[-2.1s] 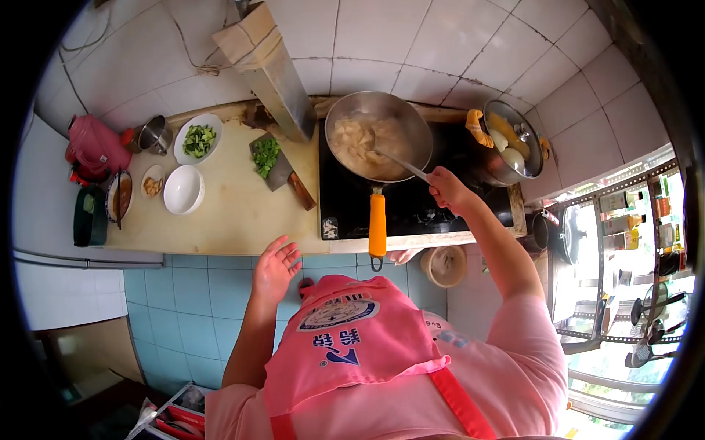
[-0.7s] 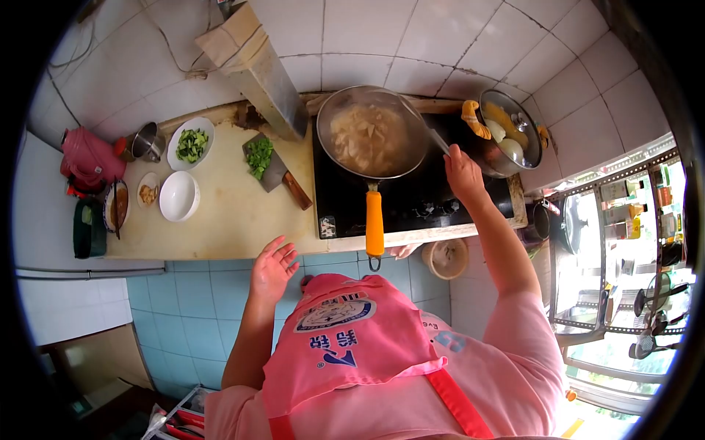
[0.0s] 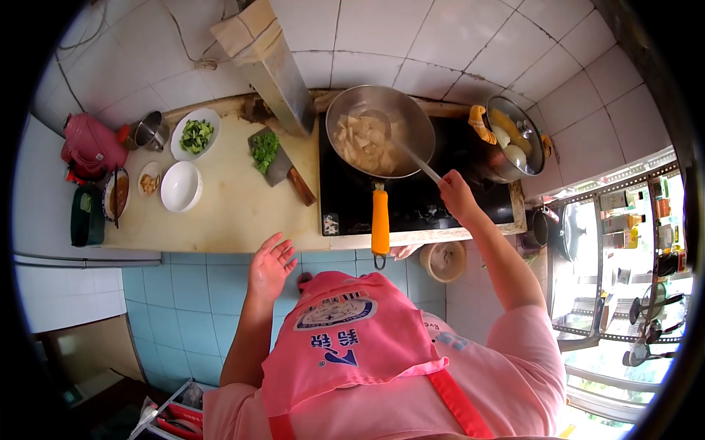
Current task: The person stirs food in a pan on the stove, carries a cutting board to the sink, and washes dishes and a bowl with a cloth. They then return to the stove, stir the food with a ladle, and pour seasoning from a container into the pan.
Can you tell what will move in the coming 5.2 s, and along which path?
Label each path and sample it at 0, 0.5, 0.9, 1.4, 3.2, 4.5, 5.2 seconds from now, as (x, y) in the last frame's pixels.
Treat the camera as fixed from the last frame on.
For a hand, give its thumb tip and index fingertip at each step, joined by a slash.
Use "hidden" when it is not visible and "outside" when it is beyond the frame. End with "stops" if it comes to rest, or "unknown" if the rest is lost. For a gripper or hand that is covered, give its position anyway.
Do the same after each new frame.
metal ladle: (408, 152) (402, 164) (408, 160) (407, 174) (406, 176) (412, 163) (404, 155)
right hand: (438, 182)/(442, 186) (447, 205)/(453, 203) (442, 198)/(451, 197) (446, 212)/(454, 209) (442, 219)/(448, 214) (444, 198)/(445, 202) (445, 194)/(450, 193)

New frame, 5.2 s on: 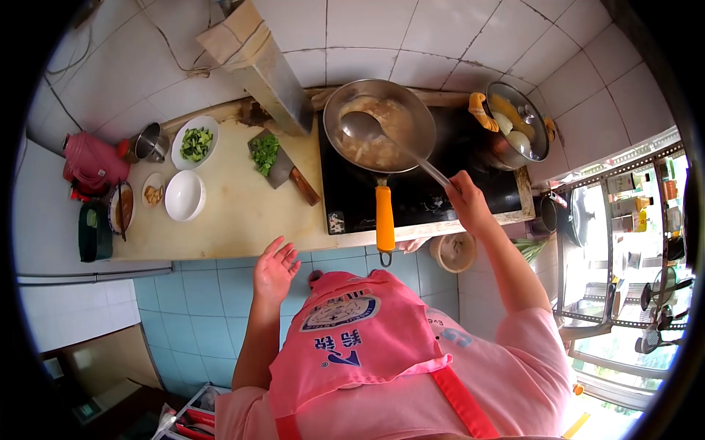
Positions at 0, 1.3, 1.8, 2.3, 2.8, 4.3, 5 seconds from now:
metal ladle: (403, 150) (399, 153) (423, 144) (431, 133) (438, 154) (427, 143) (402, 156)
right hand: (447, 187)/(453, 186) (443, 185)/(446, 176) (458, 175)/(464, 169) (457, 163)/(462, 159) (473, 189)/(478, 183) (451, 183)/(458, 179) (420, 205)/(429, 192)

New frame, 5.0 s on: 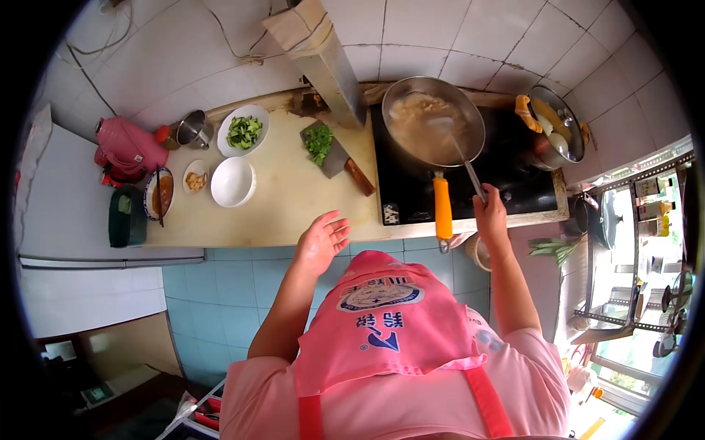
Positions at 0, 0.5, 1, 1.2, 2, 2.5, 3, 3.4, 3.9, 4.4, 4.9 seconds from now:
white seasoning container with orange button: (647, 229) (647, 229) (647, 229) (647, 229) (647, 229) (650, 228) (657, 233) (639, 244) (556, 221) (445, 119) (444, 74)
left hand: (325, 216)/(338, 213) (347, 231)/(357, 232) (434, 276)/(437, 276) (472, 299)/(475, 299) (558, 256)/(554, 259) (552, 251)/(550, 250) (578, 252)/(575, 251) (611, 269)/(604, 244) (573, 266)/(561, 224) (442, 137)/(424, 116) (472, 81)/(441, 51)
right hand: (480, 197)/(488, 185) (507, 266)/(512, 265) (553, 302)/(557, 295) (524, 329)/(520, 328) (632, 284)/(637, 287) (653, 228)/(657, 232) (658, 234)/(664, 237) (647, 259)/(655, 238) (587, 255)/(590, 210) (510, 148)/(514, 93) (458, 113)/(462, 72)

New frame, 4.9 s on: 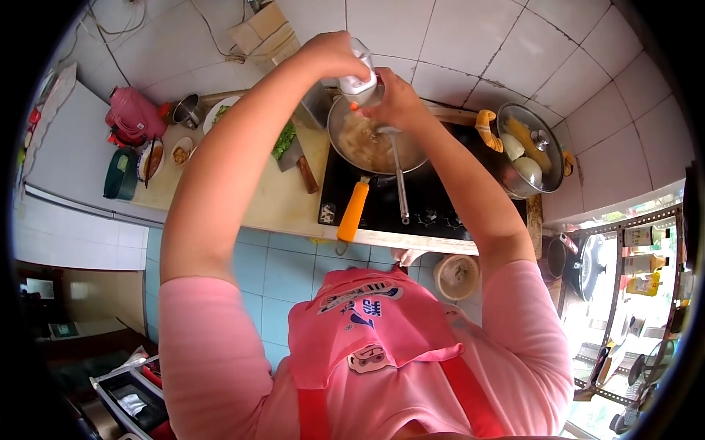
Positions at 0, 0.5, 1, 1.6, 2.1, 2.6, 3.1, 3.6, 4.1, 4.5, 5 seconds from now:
left hand: (361, 79)/(344, 53) (376, 78)/(359, 53) (371, 81)/(357, 56) (370, 81)/(358, 55) (371, 80)/(359, 54) (369, 80)/(356, 53) (365, 81)/(353, 53) (363, 81)/(353, 54) (363, 83)/(352, 55) (360, 83)/(351, 56) (353, 88)/(339, 61)

